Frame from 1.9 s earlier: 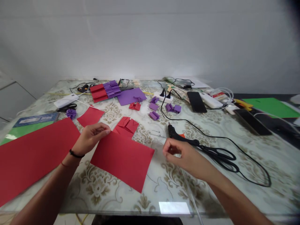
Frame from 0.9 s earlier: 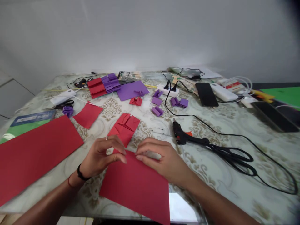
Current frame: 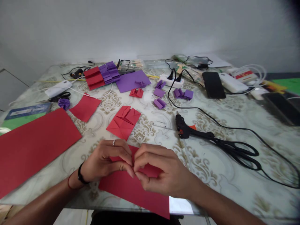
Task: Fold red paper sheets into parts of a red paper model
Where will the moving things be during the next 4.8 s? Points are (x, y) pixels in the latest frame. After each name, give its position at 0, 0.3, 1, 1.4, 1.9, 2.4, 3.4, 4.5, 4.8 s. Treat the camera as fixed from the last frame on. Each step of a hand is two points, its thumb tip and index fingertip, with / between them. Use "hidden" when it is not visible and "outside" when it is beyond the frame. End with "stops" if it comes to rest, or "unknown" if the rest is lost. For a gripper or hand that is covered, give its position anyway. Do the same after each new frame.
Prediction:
red paper sheet: (136, 184) (136, 185) (137, 179) (136, 180) (135, 186) (135, 187) (131, 173) (146, 163) (136, 180)
left hand: (136, 170)/(134, 172) (137, 169)/(135, 172) (128, 155)/(129, 144) (126, 155)/(129, 148) (128, 159)/(133, 146) (128, 152)/(131, 155) (123, 144)/(123, 148) (104, 140)/(106, 143) (122, 152)/(124, 144)
right hand: (137, 169)/(134, 177) (138, 169)/(137, 177) (153, 132)/(157, 140) (141, 156)/(137, 148) (142, 162)/(137, 149) (140, 156)/(137, 160) (142, 144)/(139, 143) (153, 140)/(151, 144) (141, 149)/(139, 154)

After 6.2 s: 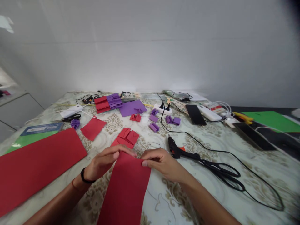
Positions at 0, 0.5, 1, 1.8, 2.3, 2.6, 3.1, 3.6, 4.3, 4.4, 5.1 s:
red paper sheet: (127, 189) (132, 188) (131, 199) (132, 206) (132, 201) (133, 197) (132, 198) (132, 195) (132, 190) (133, 191) (138, 184)
folded red paper model: (126, 138) (126, 138) (126, 138) (126, 138) (125, 139) (124, 130) stops
left hand: (120, 151)/(132, 157) (116, 154)/(111, 162) (121, 174)/(128, 164) (120, 178)/(129, 162) (125, 172)/(130, 158) (126, 165)/(131, 149) (124, 171)/(129, 155) (123, 169)/(130, 153) (121, 169)/(129, 154) (122, 170)/(129, 155) (120, 172)/(127, 156)
right hand: (139, 163)/(140, 167) (149, 154)/(148, 160) (147, 165)/(145, 165) (149, 167)/(152, 175) (154, 168)/(158, 174) (151, 160)/(150, 158) (156, 166)/(152, 159) (156, 166)/(153, 158) (157, 169)/(153, 153) (157, 170)/(153, 155) (158, 173)/(151, 158)

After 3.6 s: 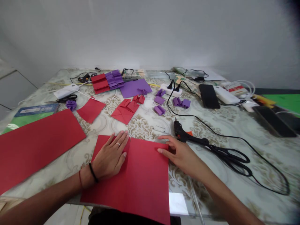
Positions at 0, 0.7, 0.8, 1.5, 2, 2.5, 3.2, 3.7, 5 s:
red paper sheet: (132, 175) (132, 170) (134, 171) (139, 166) (143, 166) (147, 168) (150, 168) (150, 166) (156, 169)
left hand: (123, 151)/(131, 136) (122, 151)/(130, 137) (122, 152)/(130, 138) (120, 154)/(128, 139) (119, 158)/(128, 141) (119, 162)/(128, 143) (120, 168)/(128, 148) (119, 179)/(129, 158) (118, 184)/(129, 159)
right hand: (159, 149)/(156, 140) (159, 151)/(156, 136) (160, 152)/(156, 138) (160, 156)/(154, 141) (160, 162)/(152, 151) (162, 164)/(155, 157) (165, 176)/(159, 172) (163, 181)/(156, 172) (170, 192)/(161, 181)

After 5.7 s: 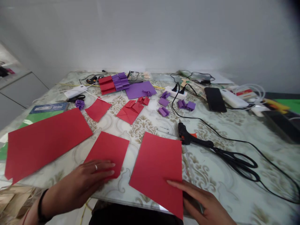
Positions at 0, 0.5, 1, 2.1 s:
red paper sheet: (158, 171) (154, 164) (146, 156) (139, 150)
red paper half sheet: (106, 156) (77, 139) (53, 125) (61, 136)
right hand: (179, 193)/(165, 181) (173, 186)/(158, 177) (161, 174)/(150, 170) (151, 140)/(157, 149)

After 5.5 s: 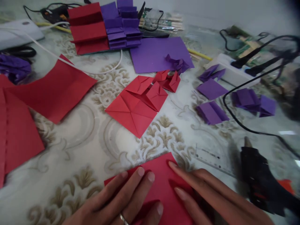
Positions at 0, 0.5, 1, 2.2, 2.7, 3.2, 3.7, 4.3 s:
red paper sheet: (152, 191) (154, 188) (152, 194) (158, 196) (161, 203) (158, 200) (158, 208) (157, 206)
left hand: (135, 217)/(156, 200) outside/(156, 202) (131, 213)/(153, 200) outside/(176, 207) outside/(182, 207) outside/(184, 206) outside outside

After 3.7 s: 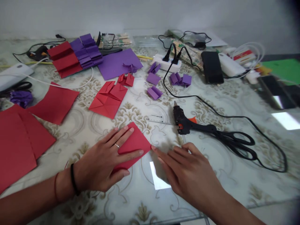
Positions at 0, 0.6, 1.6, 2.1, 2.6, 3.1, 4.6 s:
red paper sheet: (128, 149) (128, 149) (129, 149) (128, 148) (129, 147) (129, 147) (121, 152)
left hand: (129, 172)/(145, 150) (129, 174)/(145, 153) (125, 163)/(142, 148) (127, 169)/(138, 144) (127, 169)/(139, 145) (127, 170)/(143, 153) (101, 195)/(114, 184)
right hand: (162, 156)/(154, 149) (150, 169)/(142, 160) (115, 202)/(116, 190) (145, 168)/(141, 165) (132, 163)/(138, 172) (149, 151)/(154, 160) (140, 151)/(137, 140)

